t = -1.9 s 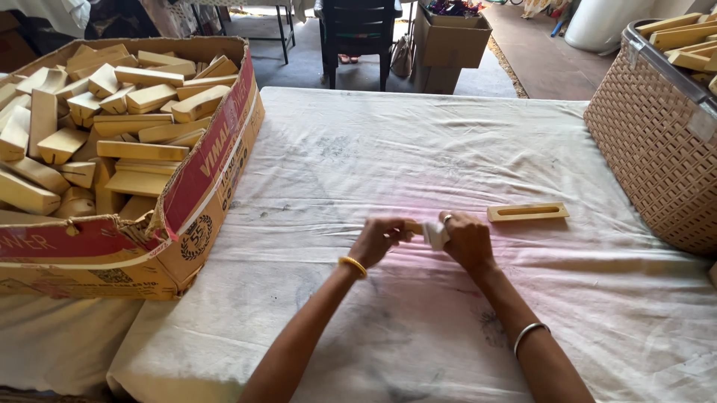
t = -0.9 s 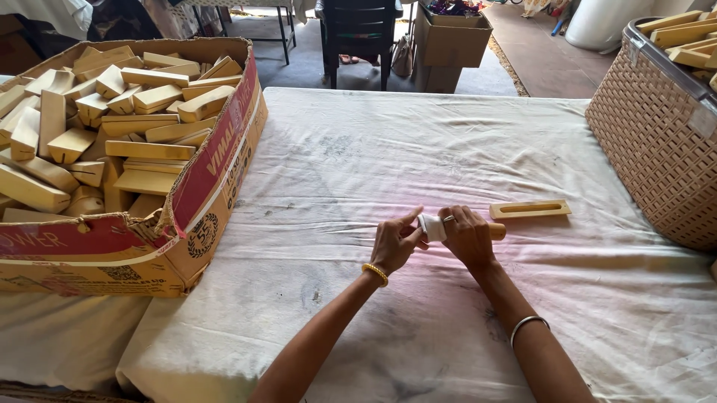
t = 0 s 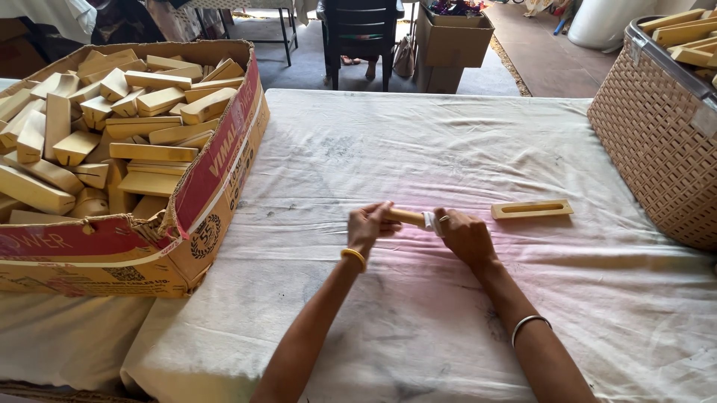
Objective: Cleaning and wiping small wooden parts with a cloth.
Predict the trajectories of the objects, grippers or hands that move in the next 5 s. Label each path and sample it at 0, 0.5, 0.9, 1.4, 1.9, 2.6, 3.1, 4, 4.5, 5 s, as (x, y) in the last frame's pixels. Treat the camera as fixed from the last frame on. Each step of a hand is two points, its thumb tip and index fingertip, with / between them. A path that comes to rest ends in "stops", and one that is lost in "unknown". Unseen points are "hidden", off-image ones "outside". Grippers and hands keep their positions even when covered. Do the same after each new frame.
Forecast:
rounded wooden piece with end holes: (412, 218) (315, 178) (321, 183) stops
slotted wooden piece: (532, 209) (529, 207) (504, 213) (417, 228) (434, 230) (430, 223) (431, 221) (419, 221) (422, 222) (437, 220)
small white cloth: (432, 222) (514, 199) (486, 206) (434, 218) (401, 232) (408, 224) (432, 209) (441, 212) (443, 208) (416, 216)
left hand: (390, 204)/(393, 205) (301, 188)/(302, 188) (313, 187)/(296, 192) (403, 237)/(403, 217) (398, 229)/(399, 203) (396, 232)/(402, 216) (409, 239)/(408, 215) (405, 231)/(405, 213) (406, 233)/(405, 214) (402, 233)/(410, 220)
right hand: (440, 216)/(444, 210) (519, 211)/(527, 198) (504, 208)/(502, 204) (443, 218)/(445, 205) (405, 236)/(398, 235) (417, 228)/(410, 226) (425, 226)/(416, 222) (431, 229)/(433, 219) (424, 244)/(447, 226) (402, 243)/(416, 222)

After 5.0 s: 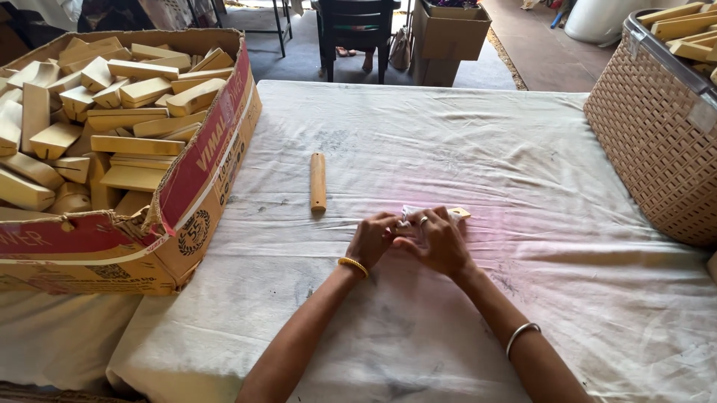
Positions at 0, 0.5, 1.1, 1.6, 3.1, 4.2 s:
slotted wooden piece: (432, 219) (419, 224) (431, 218) (422, 220) (413, 213) (428, 225)
small white cloth: (410, 215) (418, 212) (417, 212) (410, 213) (453, 216) (415, 225)
left hand: (396, 232)/(404, 219) (403, 231)/(405, 214) (397, 216)/(399, 218) (384, 209)/(391, 201) (377, 203)/(391, 205) (385, 209)/(402, 222)
right hand: (396, 242)/(411, 221) (412, 226)/(421, 222) (405, 229)/(410, 218) (427, 220)/(414, 201) (452, 218)/(444, 201) (398, 228)/(399, 216)

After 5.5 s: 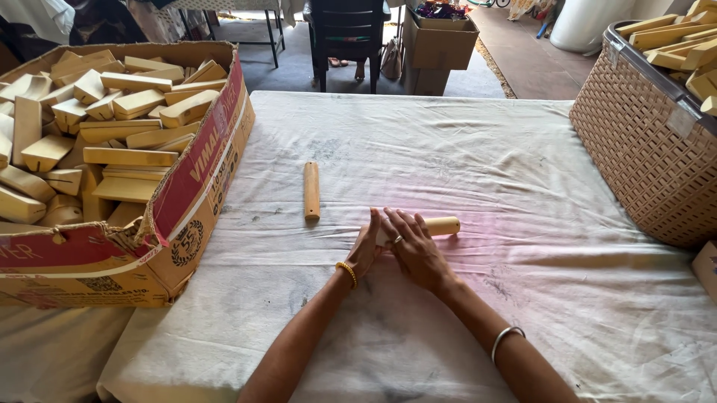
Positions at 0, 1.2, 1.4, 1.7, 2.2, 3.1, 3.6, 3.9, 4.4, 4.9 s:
slotted wooden piece: (422, 228) (408, 218) (411, 221) (411, 221) (383, 213) (424, 249) (419, 240) (413, 246) (415, 239) (415, 233)
small white cloth: (387, 232) (441, 214) (450, 226) (456, 216) (419, 245) (441, 227) (440, 227) (450, 230) (443, 237) (445, 219)
left hand: (373, 211)/(398, 224) (373, 202)/(394, 208) (377, 203)/(398, 208) (373, 204)/(396, 211) (403, 221)/(406, 213) (426, 259)/(413, 253) (416, 249)/(396, 242) (412, 242)/(410, 264) (413, 251)/(390, 237) (408, 248)/(396, 226)
right hand: (388, 244)/(381, 215) (435, 210)/(437, 212) (462, 195)/(437, 219) (449, 213)/(439, 215) (422, 213)/(400, 225) (445, 214)/(446, 222) (438, 204)/(432, 233) (440, 225)/(439, 229) (432, 214)/(435, 226) (431, 218)/(439, 217)

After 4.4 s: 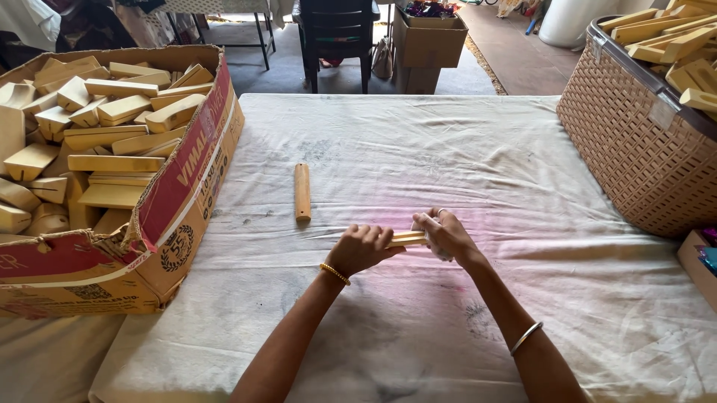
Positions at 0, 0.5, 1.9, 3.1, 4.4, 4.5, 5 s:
slotted wooden piece: (403, 238) (404, 232) (406, 228) (415, 223) (409, 216) (398, 210) (384, 214)
small white cloth: (431, 235) (433, 218) (434, 221) (395, 222) (454, 207) (490, 198) (546, 219)
left hand: (402, 250)/(379, 237) (398, 247)/(385, 226) (397, 246)/(387, 222) (380, 235)/(380, 206) (388, 227)/(383, 210) (377, 216)/(373, 206) (363, 202)/(366, 211)
right hand: (419, 213)/(423, 225) (419, 216)/(427, 216) (440, 208)/(435, 204) (367, 264)/(379, 222) (462, 207)/(463, 207) (510, 194)/(506, 189) (398, 240)/(412, 197)

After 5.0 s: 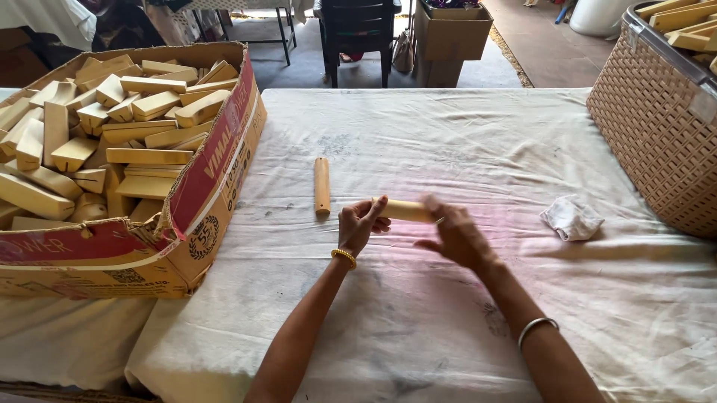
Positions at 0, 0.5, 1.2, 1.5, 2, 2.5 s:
rounded wooden piece with end holes: (322, 186) (323, 183) (413, 228) (412, 233) (412, 235) (419, 234)
slotted wooden piece: (404, 210) (421, 206) (426, 214) (421, 223) stops
left hand: (383, 198)/(386, 207) (332, 206)/(322, 191) (378, 204)/(391, 211) (374, 201)/(386, 209) (398, 233)/(388, 201) (397, 235)/(400, 212)
right hand: (418, 237)/(433, 193) (430, 223)/(435, 198) (434, 226)/(434, 201) (433, 239)/(427, 215) (428, 237)/(424, 215) (440, 237)/(438, 212)

